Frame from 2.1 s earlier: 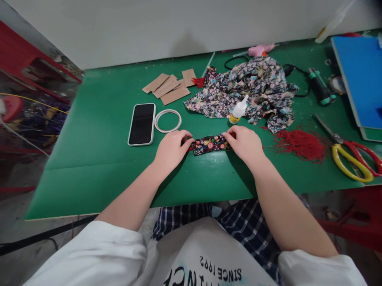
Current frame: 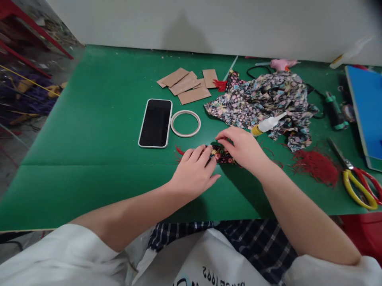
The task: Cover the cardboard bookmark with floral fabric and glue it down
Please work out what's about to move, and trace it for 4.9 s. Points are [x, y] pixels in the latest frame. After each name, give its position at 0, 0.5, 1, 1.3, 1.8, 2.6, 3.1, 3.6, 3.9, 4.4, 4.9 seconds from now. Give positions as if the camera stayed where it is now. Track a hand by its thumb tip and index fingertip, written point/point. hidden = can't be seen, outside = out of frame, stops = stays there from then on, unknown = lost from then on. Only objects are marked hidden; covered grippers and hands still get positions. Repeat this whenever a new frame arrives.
black floral fabric bookmark with red tassel: [218, 154] [212, 154] [211, 154] [211, 153] [221, 154] [220, 154] [218, 155] [214, 154] [219, 156] [225, 158] [224, 158]
left hand: [218, 175]/[215, 159] [220, 183]/[212, 150] [218, 178]/[209, 146] [218, 181]/[211, 150] [226, 184]/[218, 147] [227, 188]/[219, 152] [206, 168]/[192, 130] [218, 187]/[213, 149] [222, 185]/[215, 145] [247, 157]/[240, 129] [255, 134]/[245, 116]
right hand: [221, 141]/[216, 142] [218, 167]/[213, 149] [216, 168]/[213, 148] [215, 169]/[211, 150] [231, 166]/[226, 146] [223, 171]/[222, 150] [220, 172]/[220, 146] [209, 177]/[213, 149] [228, 173]/[231, 140] [276, 197]/[293, 170] [283, 200]/[299, 182]

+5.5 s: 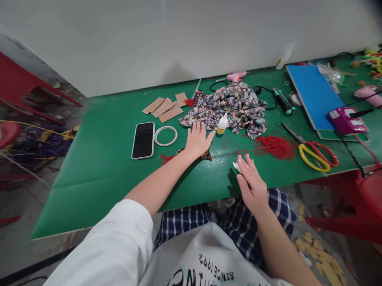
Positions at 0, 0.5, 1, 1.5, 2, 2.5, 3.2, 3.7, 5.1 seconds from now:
black floral fabric bookmark with red tassel: [195, 155] [195, 155] [195, 155] [195, 155] [195, 155] [195, 155] [195, 158] [191, 175] [194, 187]
left hand: [214, 131]/[203, 121] [218, 136]/[206, 125] [216, 132]/[205, 121] [212, 125]/[205, 113] [215, 129]/[208, 116] [211, 130]/[204, 121] [197, 160]/[195, 152] [178, 172]/[190, 178] [190, 184]/[193, 199]
right hand: [239, 176]/[240, 160] [241, 178]/[242, 163] [240, 180]/[241, 164] [240, 181]/[240, 166] [240, 181]/[240, 166] [245, 182]/[245, 166] [245, 180]/[242, 166] [247, 179]/[239, 168] [235, 178]/[228, 165]

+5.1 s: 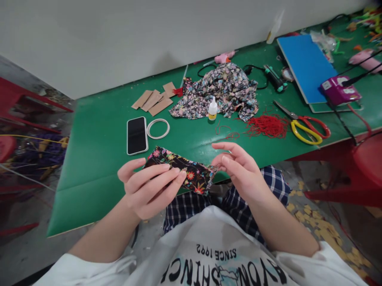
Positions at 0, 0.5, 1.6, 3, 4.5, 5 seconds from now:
black floral fabric bookmark with red tassel: [181, 171] [182, 172] [186, 154] [179, 131] [188, 143] [186, 144]
left hand: [180, 169]/[183, 182] [178, 171]/[182, 185] [193, 158]/[192, 154] [187, 127]/[189, 133] [190, 130]/[190, 144] [186, 128]/[185, 140]
right hand: [222, 157]/[214, 147] [224, 163]/[218, 150] [219, 142]/[213, 137] [186, 125]/[189, 104] [188, 126]/[191, 108] [187, 126]/[190, 108]

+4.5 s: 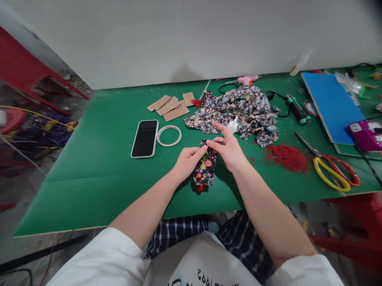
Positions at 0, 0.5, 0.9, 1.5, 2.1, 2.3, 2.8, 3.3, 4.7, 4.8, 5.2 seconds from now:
black floral fabric bookmark with red tassel: [205, 164] [203, 164] [202, 163] [206, 159] [208, 150] [209, 148] [211, 143] [210, 140] [208, 130] [208, 130] [203, 128]
left hand: [207, 147]/[203, 161] [203, 143]/[198, 155] [202, 143]/[194, 156] [208, 148]/[203, 159] [210, 150]/[202, 160] [210, 150]/[204, 158] [211, 151]/[210, 151] [206, 146]/[201, 132] [198, 142]/[196, 128] [201, 144]/[196, 128] [204, 146]/[194, 127]
right hand: [206, 142]/[211, 123] [205, 143]/[211, 124] [204, 143]/[208, 125] [206, 142]/[209, 124] [209, 140]/[218, 119] [209, 142]/[220, 117] [209, 141]/[223, 117] [209, 142]/[222, 121] [204, 148]/[224, 115] stops

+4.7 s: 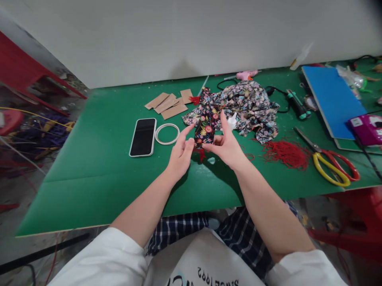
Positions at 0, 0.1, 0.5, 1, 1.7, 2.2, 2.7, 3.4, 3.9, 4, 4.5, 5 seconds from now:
black floral fabric bookmark with red tassel: [207, 127] [207, 127] [201, 125] [206, 129] [206, 129] [206, 129] [171, 115] [157, 115] [159, 115] [159, 115] [159, 115] [153, 116]
left hand: [197, 140]/[194, 125] [199, 141]/[194, 125] [203, 144]/[193, 124] [201, 140]/[192, 124] [189, 134]/[190, 135] [182, 131]/[187, 145] [179, 130]/[176, 129] [162, 123]/[165, 127] [164, 124]/[166, 127] [164, 124]/[166, 127] [165, 124]/[167, 128] [161, 125]/[167, 127]
right hand: [202, 145]/[222, 112] [202, 145]/[223, 112] [204, 144]/[222, 111] [207, 139]/[223, 111] [208, 138]/[225, 111] [209, 138]/[225, 110] [206, 137]/[205, 124] [200, 159]/[196, 159] [203, 150]/[203, 150] [204, 145]/[206, 147] [204, 141]/[213, 153] [185, 161]/[182, 153]

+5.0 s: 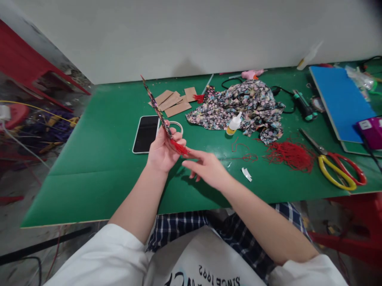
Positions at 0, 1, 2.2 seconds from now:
black floral fabric bookmark with red tassel: [158, 113] [150, 110] [159, 112]
left hand: [166, 122]/[171, 124] [155, 122]/[160, 123] [162, 124]/[166, 123]
right hand: [188, 159]/[185, 151] [211, 140]/[197, 144] [215, 136]/[197, 156]

